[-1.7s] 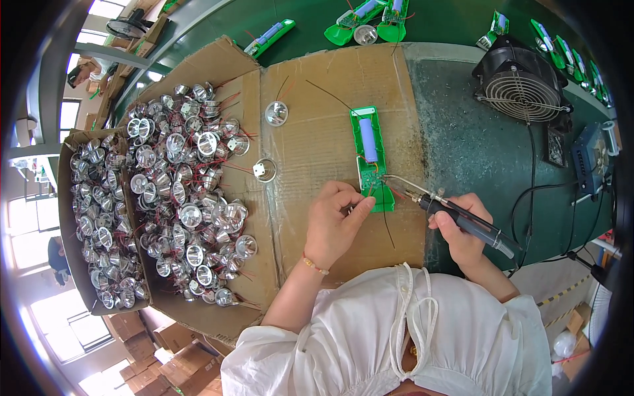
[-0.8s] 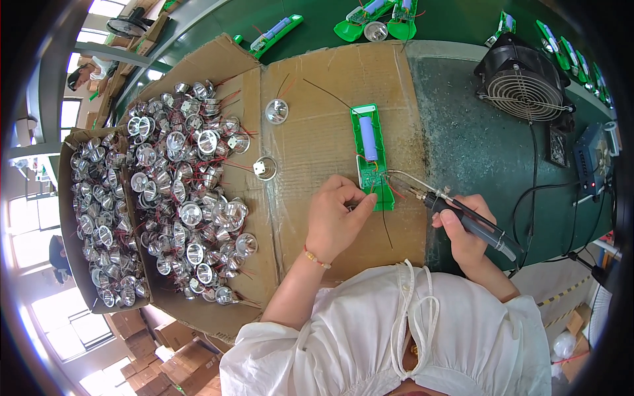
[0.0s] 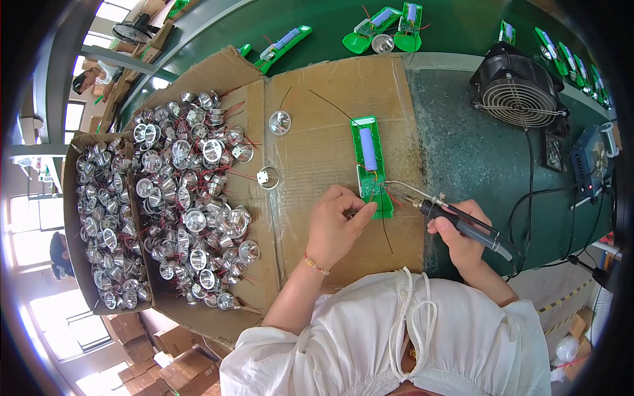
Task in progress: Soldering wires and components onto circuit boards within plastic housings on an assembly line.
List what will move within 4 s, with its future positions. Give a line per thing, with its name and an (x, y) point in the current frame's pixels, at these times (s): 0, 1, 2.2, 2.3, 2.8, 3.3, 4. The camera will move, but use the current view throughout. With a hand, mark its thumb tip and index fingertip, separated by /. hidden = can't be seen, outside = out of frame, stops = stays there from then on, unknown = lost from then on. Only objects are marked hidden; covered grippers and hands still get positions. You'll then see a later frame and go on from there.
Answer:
soldering iron: (460, 221) (455, 221) (476, 210) (474, 210) (471, 218) (477, 208) (476, 208)
green housing with battery: (371, 166) (371, 166) (376, 149) (376, 105) outside (366, 14) (366, 14)
silver LED reflector with wires: (349, 214) hidden (377, 217) (370, 160) (354, 91) (337, 36) (337, 36)
silver LED reflector with wires: (279, 123) (279, 123) (279, 123) (279, 123) (279, 123) (279, 123) (316, 181)
left hand: (371, 205)/(362, 208) (365, 196)/(356, 205) (357, 191)/(353, 192) (345, 147)/(344, 152) (371, 37)/(364, 34) (343, 145)/(333, 146) (325, 169)/(327, 165)
right hand: (438, 218)/(445, 214) (438, 213)/(443, 210) (456, 199)/(460, 196) (456, 196)/(462, 194) (446, 207)/(454, 201) (456, 194)/(461, 192) (460, 193)/(464, 191)

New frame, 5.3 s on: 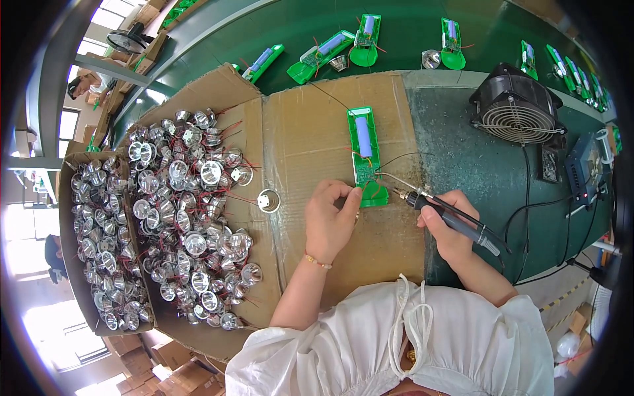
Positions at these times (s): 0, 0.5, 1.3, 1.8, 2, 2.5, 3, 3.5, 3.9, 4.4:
soldering iron: (448, 217) (451, 216) (452, 216) (463, 217) (463, 217) (464, 218) (454, 217) (447, 212) (457, 214) (448, 212)
right hand: (424, 208)/(431, 205) (429, 206)/(434, 203) (428, 208)/(435, 205) (441, 207)/(446, 204) (440, 208)/(445, 203) (441, 208)/(446, 204) (432, 207)/(436, 203) (424, 202)/(429, 200) (436, 203)/(440, 201) (425, 203)/(429, 201)

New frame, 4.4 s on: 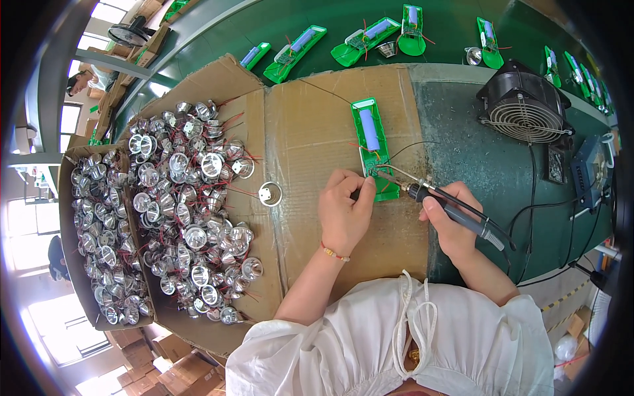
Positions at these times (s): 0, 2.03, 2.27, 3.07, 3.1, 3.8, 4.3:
soldering iron: (452, 209) (464, 215) (474, 219) (484, 216) (484, 216) (482, 214) (488, 221)
green housing with battery: (373, 148) (373, 148) (373, 148) (366, 90) (365, 73) (379, 18) (379, 18)
green housing with battery: (366, 41) (366, 41) (366, 41) (366, 41) (366, 41) (377, 59) (377, 176)
silver LED reflector with wires: hidden hidden hidden (354, 150) (350, 133) (364, 35) (364, 35)
left hand: (370, 179)/(367, 184) (379, 182)/(372, 185) (378, 182)/(371, 186) (347, 125)/(345, 129) (341, 106)/(338, 111) (379, 94)/(369, 100) (243, 181)/(237, 200)
right hand: (428, 199)/(433, 197) (440, 203)/(445, 201) (454, 206)/(459, 203) (466, 201)/(470, 201) (466, 200)/(470, 201) (466, 199)/(470, 198) (473, 205)/(473, 202)

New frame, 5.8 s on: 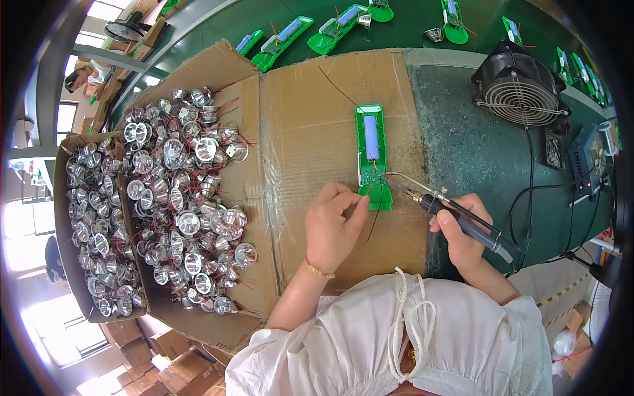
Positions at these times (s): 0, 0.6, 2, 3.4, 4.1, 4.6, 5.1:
soldering iron: (463, 221) (453, 217) (476, 216) (482, 210) (453, 224) (447, 221) (452, 221)
silver LED reflector with wires: (349, 210) hidden hidden (426, 28) stops
silver LED reflector with wires: (229, 134) (229, 134) (229, 134) (226, 133) (270, 133) stops
left hand: (364, 198)/(360, 199) (364, 185)/(357, 192) (360, 186)/(350, 193) (239, 140)/(237, 136) (354, 190)/(349, 190) (359, 185)/(354, 186) (359, 183)/(353, 186)
right hand: (442, 210)/(447, 208) (430, 207)/(437, 204) (458, 203)/(463, 201) (466, 194)/(468, 193) (430, 217)/(437, 212) (423, 213)/(431, 211) (431, 210)/(436, 208)

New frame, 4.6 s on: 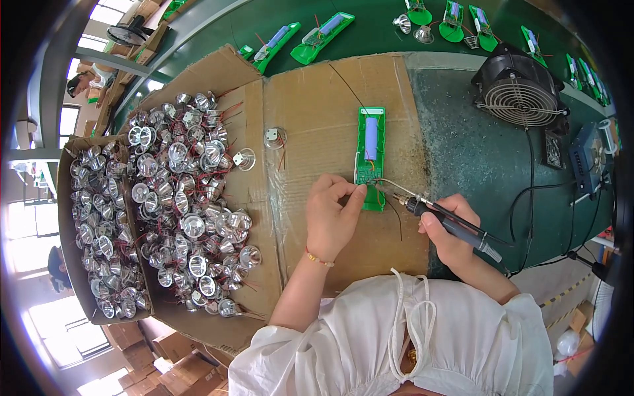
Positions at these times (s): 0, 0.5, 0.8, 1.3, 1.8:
soldering iron: (449, 222) (454, 222) (455, 221) (447, 213) (459, 214)
right hand: (426, 214)/(433, 212) (433, 211)/(439, 210) (432, 210)/(438, 208) (422, 203)/(429, 202) (437, 202)/(442, 201)

